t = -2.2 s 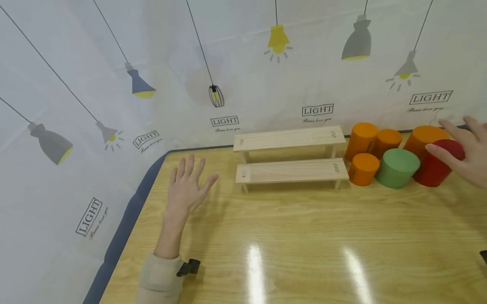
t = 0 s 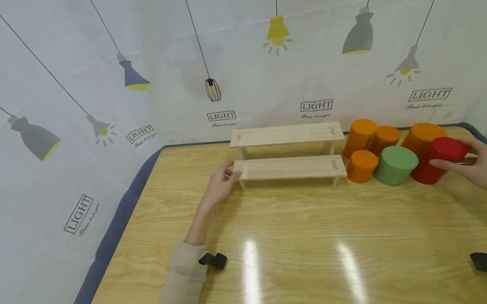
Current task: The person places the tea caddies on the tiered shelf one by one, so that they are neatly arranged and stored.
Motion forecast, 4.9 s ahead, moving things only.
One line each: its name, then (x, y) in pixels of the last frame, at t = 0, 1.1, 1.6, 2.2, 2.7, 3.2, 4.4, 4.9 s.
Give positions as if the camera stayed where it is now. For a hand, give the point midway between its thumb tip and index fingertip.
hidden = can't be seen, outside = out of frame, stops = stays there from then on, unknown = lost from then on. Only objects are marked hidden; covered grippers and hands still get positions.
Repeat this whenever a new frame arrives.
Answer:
tall red tea caddy: (438, 160) hidden (380, 136) (323, 143) (287, 148) (265, 152) (254, 154) (254, 154)

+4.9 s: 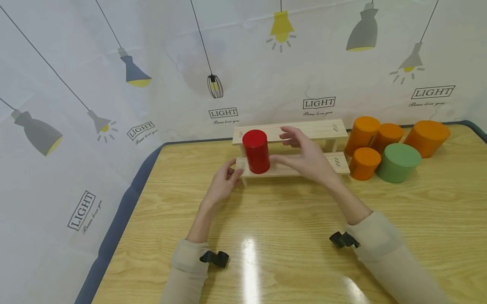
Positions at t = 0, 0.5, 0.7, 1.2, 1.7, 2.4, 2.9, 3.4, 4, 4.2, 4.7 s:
wide green tea caddy: (398, 162) (398, 162) (398, 162) (398, 162) (398, 162) (398, 162) (398, 164) (403, 157) (406, 145) (399, 145) (370, 152)
right hand: (275, 144) (304, 141) (318, 141) (355, 139) (387, 139) (391, 151) (391, 154) (397, 147) (402, 137) (397, 138) (367, 145)

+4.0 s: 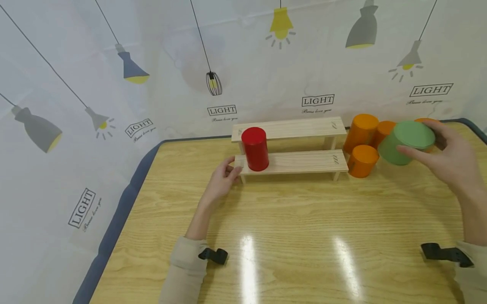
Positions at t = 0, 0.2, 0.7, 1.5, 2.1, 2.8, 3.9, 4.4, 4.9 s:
wide green tea caddy: (406, 142) (398, 142) (369, 149) (325, 152) (297, 155) (291, 153) stops
right hand: (400, 135) (395, 135) (366, 143) (321, 146) (294, 149) (288, 147) (319, 135) (342, 138) (356, 141)

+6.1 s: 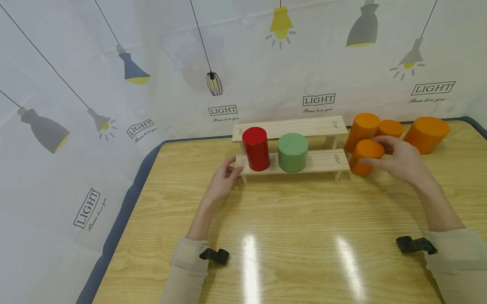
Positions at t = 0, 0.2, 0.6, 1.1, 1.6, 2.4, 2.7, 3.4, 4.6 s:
small orange tea caddy: (366, 157) (370, 151) (364, 146) (342, 153) (332, 154) (328, 150) stops
right hand: (361, 150) (364, 145) (360, 140) (339, 146) (327, 148) (324, 143) (330, 141) (362, 134) (423, 127)

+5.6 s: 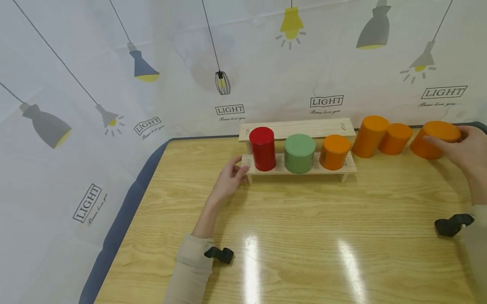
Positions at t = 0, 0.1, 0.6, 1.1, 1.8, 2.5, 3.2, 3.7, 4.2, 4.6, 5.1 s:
large wide orange tea caddy: (435, 139) (435, 139) (440, 136) (444, 121) (400, 109) (331, 107) (287, 114) (277, 118) (270, 116) (265, 116) (262, 116)
right hand: (431, 134) (431, 134) (438, 128) (442, 114) (398, 103) (330, 103) (286, 110) (274, 115) (268, 114) (263, 114) (259, 114)

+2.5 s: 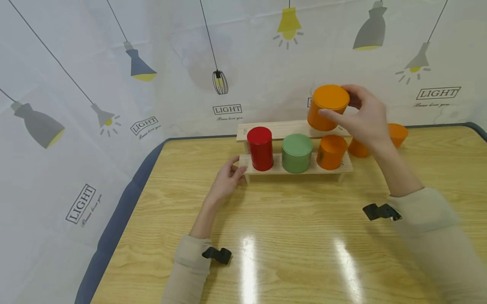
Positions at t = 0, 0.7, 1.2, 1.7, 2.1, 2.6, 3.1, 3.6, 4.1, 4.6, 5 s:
large wide orange tea caddy: (328, 107) (284, 114) (274, 118) (268, 116) (263, 116) stops
right hand: (327, 103) (283, 110) (271, 115) (265, 114) (260, 114) (256, 114) (269, 108) (288, 110) (309, 111) (336, 110) (362, 108)

